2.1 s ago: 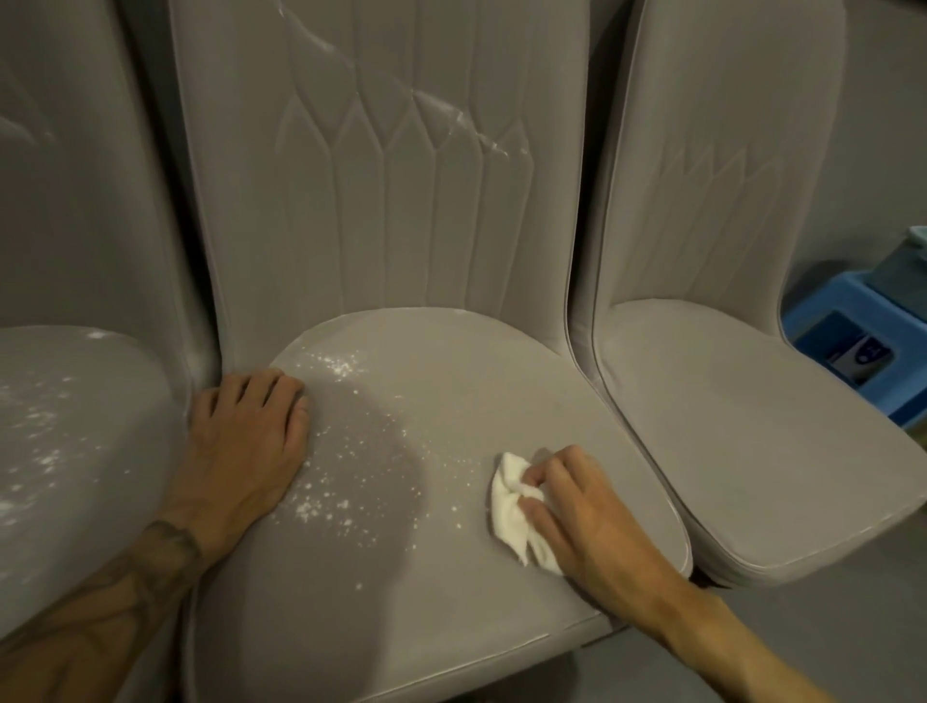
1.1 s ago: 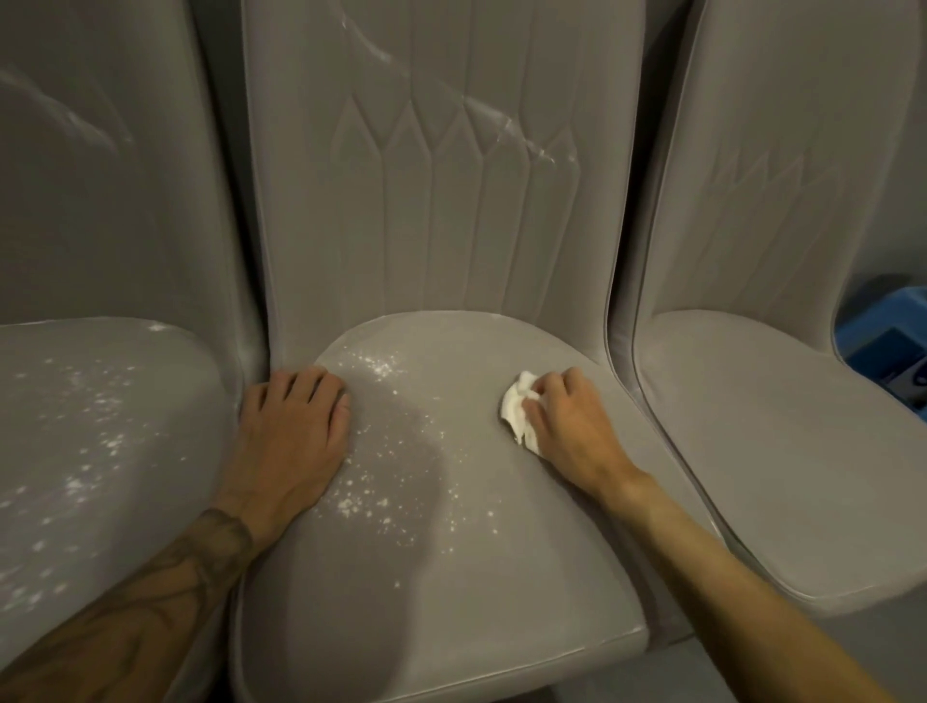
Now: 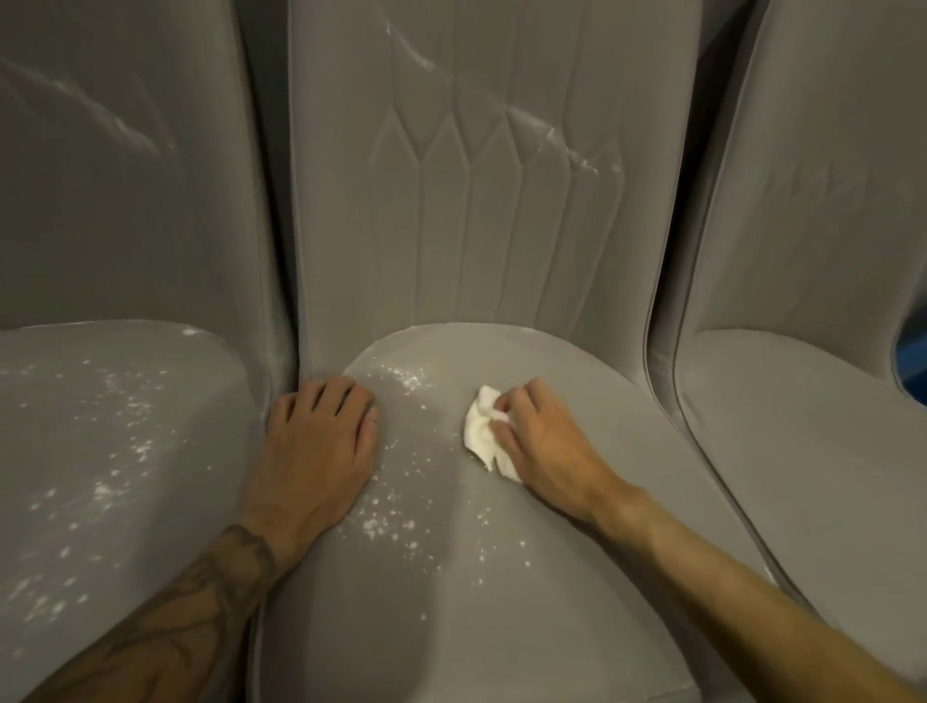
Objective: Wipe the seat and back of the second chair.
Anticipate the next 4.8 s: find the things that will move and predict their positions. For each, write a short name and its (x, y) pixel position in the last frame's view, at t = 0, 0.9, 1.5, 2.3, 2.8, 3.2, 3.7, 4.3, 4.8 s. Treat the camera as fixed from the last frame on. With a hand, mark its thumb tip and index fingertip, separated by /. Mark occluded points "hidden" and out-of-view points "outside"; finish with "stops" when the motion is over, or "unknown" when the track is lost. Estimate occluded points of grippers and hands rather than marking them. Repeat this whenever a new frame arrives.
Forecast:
white wiping cloth: (490, 432) (450, 400) (414, 362) (365, 370) (332, 418) (321, 427) (310, 454) (334, 428) (312, 473)
left hand: (363, 414)/(359, 409) (365, 414)/(361, 411) (363, 412)/(364, 411) (288, 445)/(283, 429) (269, 447)/(271, 430) (253, 462)/(247, 444) (251, 465)/(247, 444) (254, 467)/(250, 443) (259, 468)/(249, 446)
right hand: (498, 421)/(506, 416) (455, 387)/(465, 379) (424, 349)/(435, 341) (373, 358)/(385, 353) (336, 408)/(347, 396) (326, 413)/(337, 402) (308, 441)/(319, 422) (335, 418)/(348, 405) (315, 462)/(324, 442)

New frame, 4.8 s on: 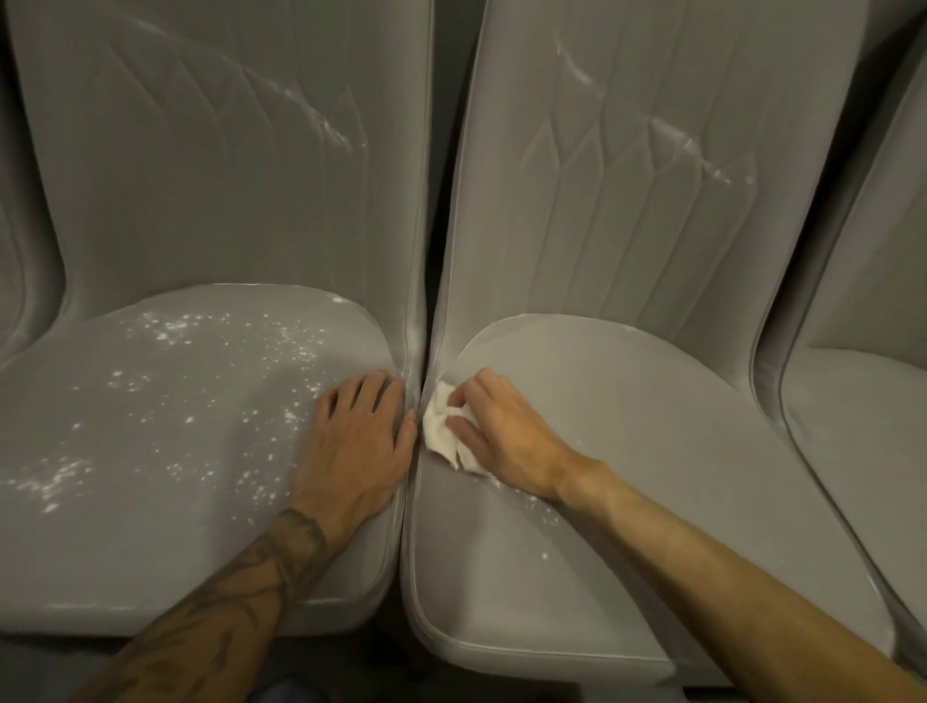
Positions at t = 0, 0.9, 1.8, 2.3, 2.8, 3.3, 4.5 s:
white wiping cloth: (449, 426) (510, 421) (565, 417) (641, 438) (630, 484) (544, 508) (504, 512)
left hand: (408, 415)/(392, 398) (414, 419)/(391, 396) (427, 418)/(397, 385) stops
right hand: (454, 417)/(458, 402) (513, 411)/(524, 406) (579, 413)/(586, 410) (662, 423)/(665, 431) (651, 476)/(655, 477) (562, 514)/(569, 500) (517, 494)/(518, 488)

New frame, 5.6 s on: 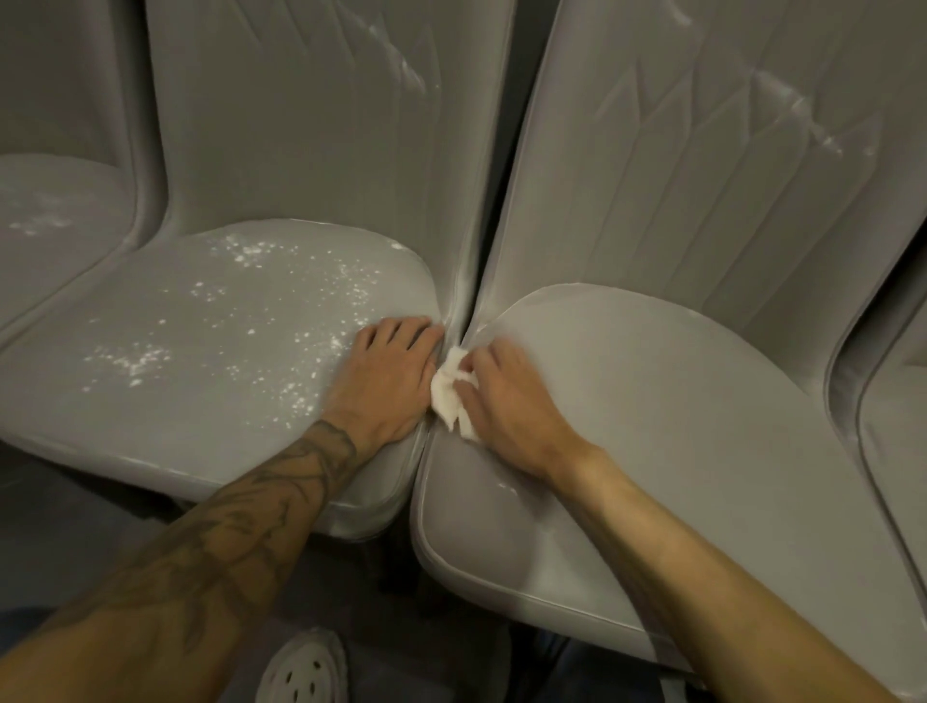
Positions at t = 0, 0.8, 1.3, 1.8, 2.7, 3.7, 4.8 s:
white wiping cloth: (455, 391) (446, 412) (437, 513) (514, 514) (454, 390) (448, 422) (454, 570)
left hand: (433, 358)/(430, 338) (428, 356)/(430, 336) (428, 355)/(428, 335) (429, 358)/(430, 334) (430, 355)/(432, 335) (424, 357)/(431, 332) (446, 389)/(435, 383)
right hand: (463, 379)/(473, 377) (453, 393)/(464, 387) (447, 492)/(455, 489) (540, 507)/(542, 494) (466, 381)/(476, 380) (446, 404)/(456, 402) (456, 547)/(471, 543)

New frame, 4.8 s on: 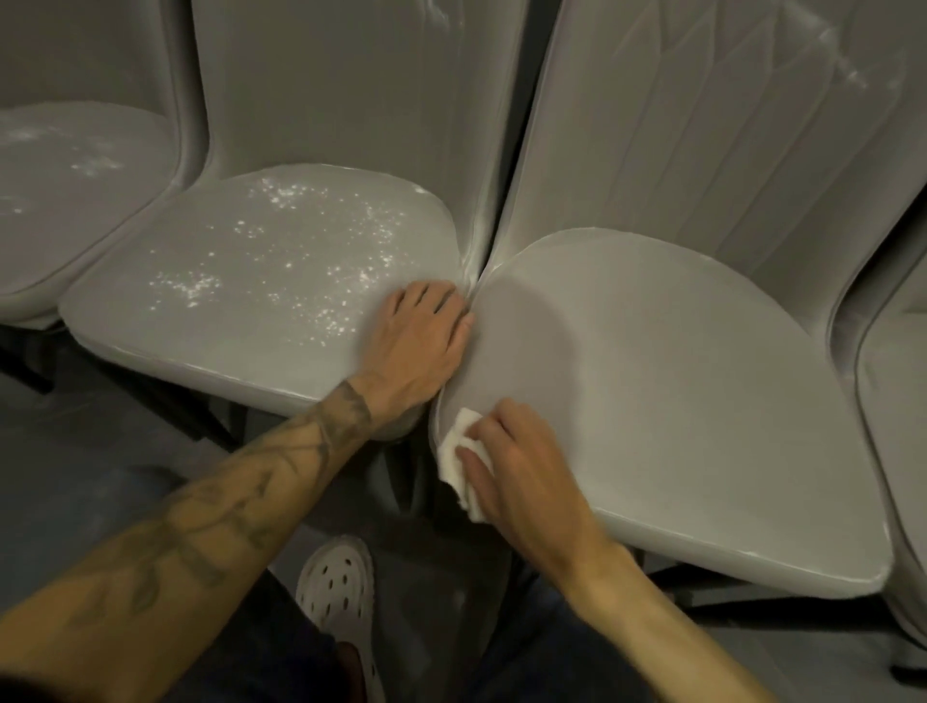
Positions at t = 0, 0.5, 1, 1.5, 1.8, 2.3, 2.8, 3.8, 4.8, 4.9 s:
white wiping cloth: (465, 462) (463, 467) (569, 498) (717, 531) (689, 532) (833, 553) (865, 548) (801, 368) (698, 272) (717, 282)
left hand: (463, 316)/(453, 314) (458, 335)/(450, 334) (462, 338)/(451, 331) (465, 340)/(450, 332) (474, 344)/(454, 329) (475, 337)/(450, 326) (476, 338)/(469, 336) (448, 353)/(436, 332) (495, 271)/(481, 258) (495, 270)/(483, 258)
right hand: (467, 443)/(480, 442) (469, 453)/(480, 449) (577, 489)/(583, 483) (725, 519)/(727, 518) (704, 526)/(704, 514) (845, 544)/(849, 551) (878, 520)/(884, 537) (818, 353)/(827, 363) (712, 288)/(705, 278) (733, 302)/(728, 289)

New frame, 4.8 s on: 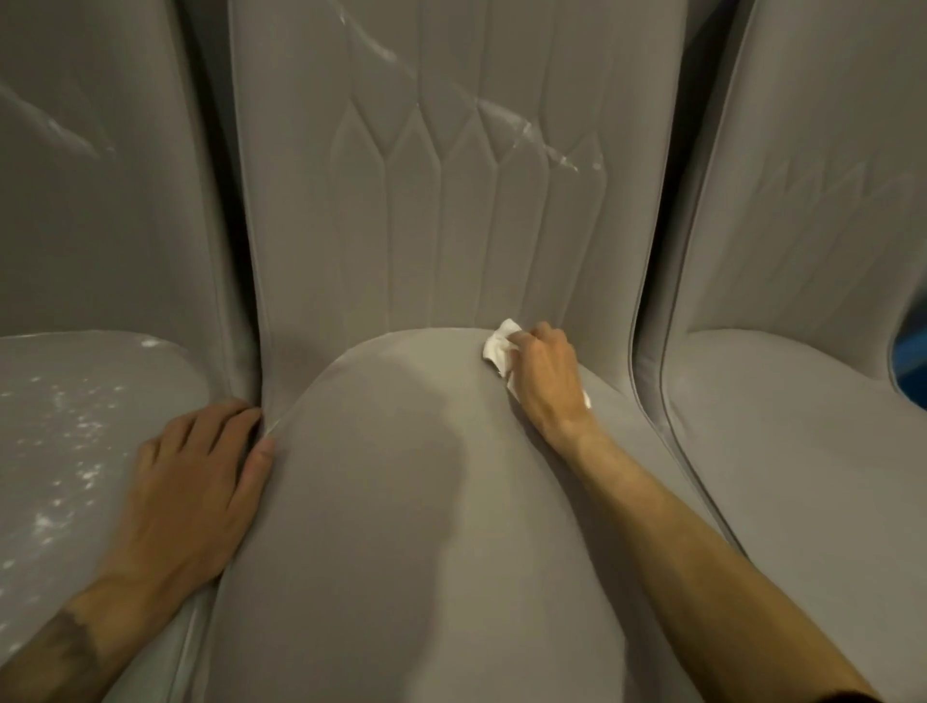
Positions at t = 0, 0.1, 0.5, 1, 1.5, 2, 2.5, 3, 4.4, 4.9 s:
white wiping cloth: (507, 354) (527, 359) (503, 350) (448, 344) (373, 359) (326, 393) (306, 413) (259, 475) (583, 78) (579, 127)
left hand: (263, 444)/(247, 422) (262, 443)/(250, 421) (263, 445)/(254, 423) (260, 444)/(254, 422) (260, 441)/(256, 423) (251, 443)/(255, 424) (217, 467)/(239, 431) (212, 480)/(229, 443) (309, 94)/(271, 4) (309, 93)/(272, 4)
right hand: (524, 367)/(515, 357) (548, 376)/(539, 363) (517, 349)/(506, 346) (449, 337)/(449, 344) (366, 350)/(371, 353) (334, 385)/(331, 393) (312, 399)/(307, 407) (253, 452)/(252, 448) (590, 43)/(601, 14) (585, 91)/(594, 66)

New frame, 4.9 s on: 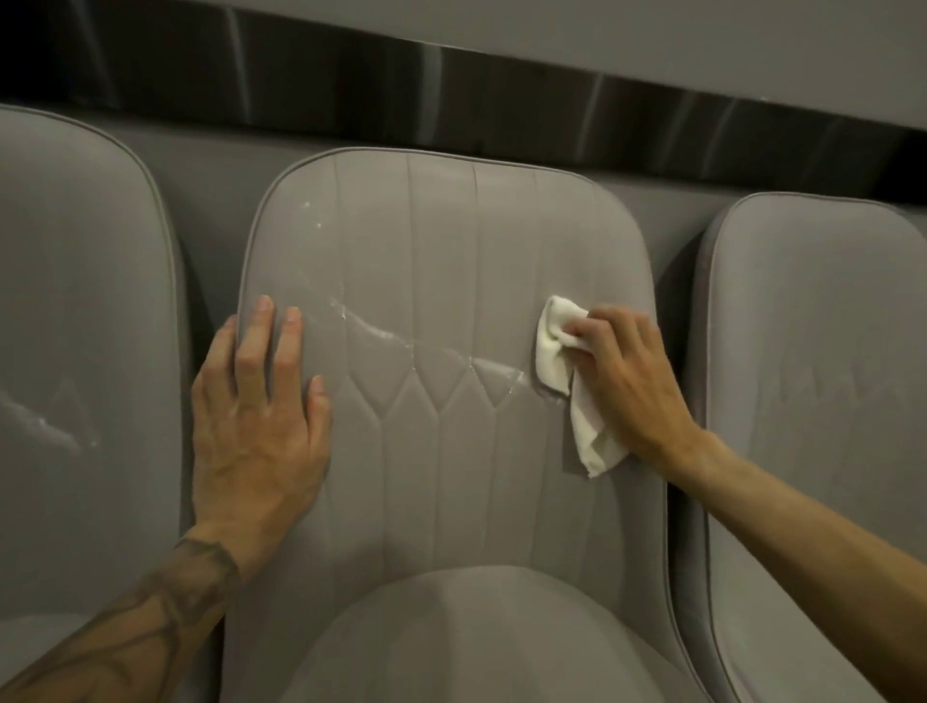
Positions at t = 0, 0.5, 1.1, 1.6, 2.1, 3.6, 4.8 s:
white wiping cloth: (572, 374) (568, 428) (557, 386) (553, 477) (547, 421) (525, 289) (481, 392)
right hand: (573, 345)/(578, 323) (573, 411)/(564, 376) (569, 359)/(572, 342) (562, 456)/(555, 432) (557, 404)/(558, 379) (529, 256)/(545, 250) (496, 367)/(500, 351)

